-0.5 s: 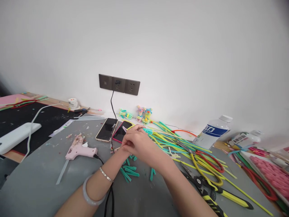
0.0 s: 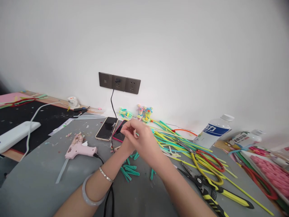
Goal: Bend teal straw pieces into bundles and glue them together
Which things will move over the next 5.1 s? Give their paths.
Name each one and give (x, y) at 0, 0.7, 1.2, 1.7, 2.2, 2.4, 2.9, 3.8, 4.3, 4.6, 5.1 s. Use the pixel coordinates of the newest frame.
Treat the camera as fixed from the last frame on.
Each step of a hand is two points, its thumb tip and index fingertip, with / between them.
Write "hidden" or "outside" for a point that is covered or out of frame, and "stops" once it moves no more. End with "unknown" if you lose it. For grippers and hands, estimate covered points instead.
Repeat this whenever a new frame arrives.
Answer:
teal pipe-cleaner bundle: hidden (141, 122) (142, 124) (142, 125) (142, 125) (143, 126) (144, 126) (148, 131) stops
folded teal pipe-cleaner piece: hidden hidden hidden hidden (148, 142) (156, 139) (157, 134) (162, 130) (167, 133) (167, 134) (164, 133)
right hand: (122, 131)/(120, 135) (132, 153)/(132, 157) (129, 154)/(129, 156) (130, 157)/(127, 157) (145, 145)/(147, 145) (154, 137)/(156, 138) (159, 133)/(158, 135) (162, 130)/(161, 131) (168, 129)/(166, 134) (167, 129)/(166, 133) (166, 129)/(165, 126)

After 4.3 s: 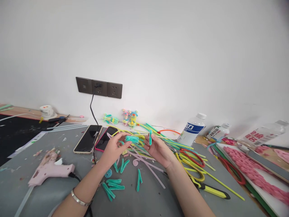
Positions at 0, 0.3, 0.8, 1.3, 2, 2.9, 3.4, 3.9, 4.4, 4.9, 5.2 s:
folded teal pipe-cleaner piece: (150, 138) (150, 139) (147, 138) (147, 133) (144, 134) (141, 135) (136, 139) (135, 141) (134, 140) stops
right hand: (150, 134)/(150, 138) (149, 134)/(149, 138) (148, 134)/(148, 130) (150, 134)/(148, 130) (147, 136)/(148, 133) (148, 137)/(147, 132) (146, 141)/(141, 141) (145, 142)/(139, 140) (145, 142)/(138, 139) (143, 143)/(137, 141) (143, 144)/(136, 141)

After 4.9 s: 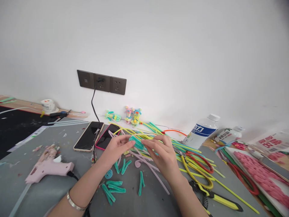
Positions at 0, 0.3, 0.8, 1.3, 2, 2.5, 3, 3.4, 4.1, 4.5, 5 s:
teal pipe-cleaner bundle: (136, 143) (136, 141) (139, 146) (141, 146) (140, 143) (141, 145) (141, 144) (141, 144) (141, 144) (141, 145) (138, 147)
left hand: (136, 140)/(135, 138) (136, 141)/(136, 136) (139, 149)/(143, 140) (140, 152)/(143, 141) (138, 143)/(138, 138) (140, 148)/(138, 142) (140, 146)/(138, 142) (141, 147)/(138, 142) (139, 145)/(138, 141) (139, 143)/(139, 141) (137, 141)/(135, 146)
right hand: (147, 145)/(141, 142) (147, 145)/(140, 142) (143, 143)/(139, 139) (141, 145)/(138, 141) (141, 147)/(141, 138) (141, 146)/(140, 142) (141, 146)/(141, 142) (142, 145)/(143, 143) (142, 145)/(140, 143) (141, 144)/(139, 142) (140, 146)/(136, 146)

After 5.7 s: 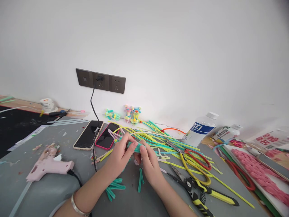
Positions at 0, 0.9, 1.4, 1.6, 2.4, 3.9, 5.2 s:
teal pipe-cleaner bundle: (136, 147) (135, 150) (135, 150) (133, 150) (134, 143) (134, 163) (131, 170)
left hand: (135, 141)/(134, 147) (137, 142)/(130, 154) (137, 141)/(134, 155) (136, 141)/(133, 157) (140, 145)/(134, 143) (148, 168)/(152, 147) (151, 182)/(160, 169)
right hand: (140, 144)/(138, 155) (139, 147)/(137, 158) (137, 151)/(136, 158) (135, 152)/(131, 158) (134, 150)/(132, 150) (131, 165)/(123, 165) (128, 167)/(120, 157)

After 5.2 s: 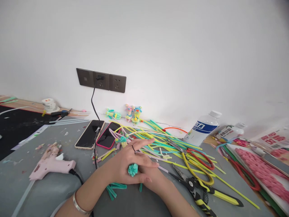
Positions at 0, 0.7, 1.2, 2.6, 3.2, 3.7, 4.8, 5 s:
teal pipe-cleaner bundle: (133, 169) (129, 154) (135, 144) (143, 145) (149, 170) (150, 170) (152, 149) (151, 150)
left hand: (152, 182)/(161, 168) (147, 163)/(146, 157) (139, 144)/(138, 141) (139, 148)/(146, 143) (146, 165)/(148, 167) (146, 165)/(148, 168) (145, 153)/(153, 151) (145, 154)/(153, 153)
right hand: (129, 166)/(121, 156) (134, 157)/(127, 153) (143, 143)/(140, 141) (148, 139)/(147, 137) (138, 147)/(136, 154) (141, 150)/(141, 153) (166, 132)/(158, 132) (156, 135)/(152, 136)

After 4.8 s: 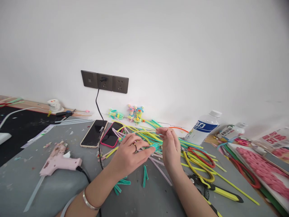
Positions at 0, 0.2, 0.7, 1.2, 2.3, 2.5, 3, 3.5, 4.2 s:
teal pipe-cleaner bundle: (154, 146) (154, 147) hidden hidden (145, 140) (141, 136) (145, 139) (157, 187) (127, 139)
pink hot glue gun: (58, 162) (58, 162) (58, 162) (58, 162) (58, 162) (57, 162) (51, 146) (126, 122) (151, 127)
left hand: (148, 151)/(156, 149) (149, 151)/(156, 151) (151, 156)/(151, 159) (149, 156)/(147, 163) (141, 143)/(142, 138) (138, 140)/(138, 134) (142, 145)/(141, 138) (147, 170)/(152, 171) (123, 137)/(122, 137)
right hand: (168, 130)/(160, 131) (158, 134)/(155, 135) (145, 152)/(144, 148) (142, 154)/(140, 151) (47, 193)/(65, 166) (60, 182)/(74, 157) (54, 167)/(59, 143) (115, 133)/(108, 127) (144, 136)/(143, 138)

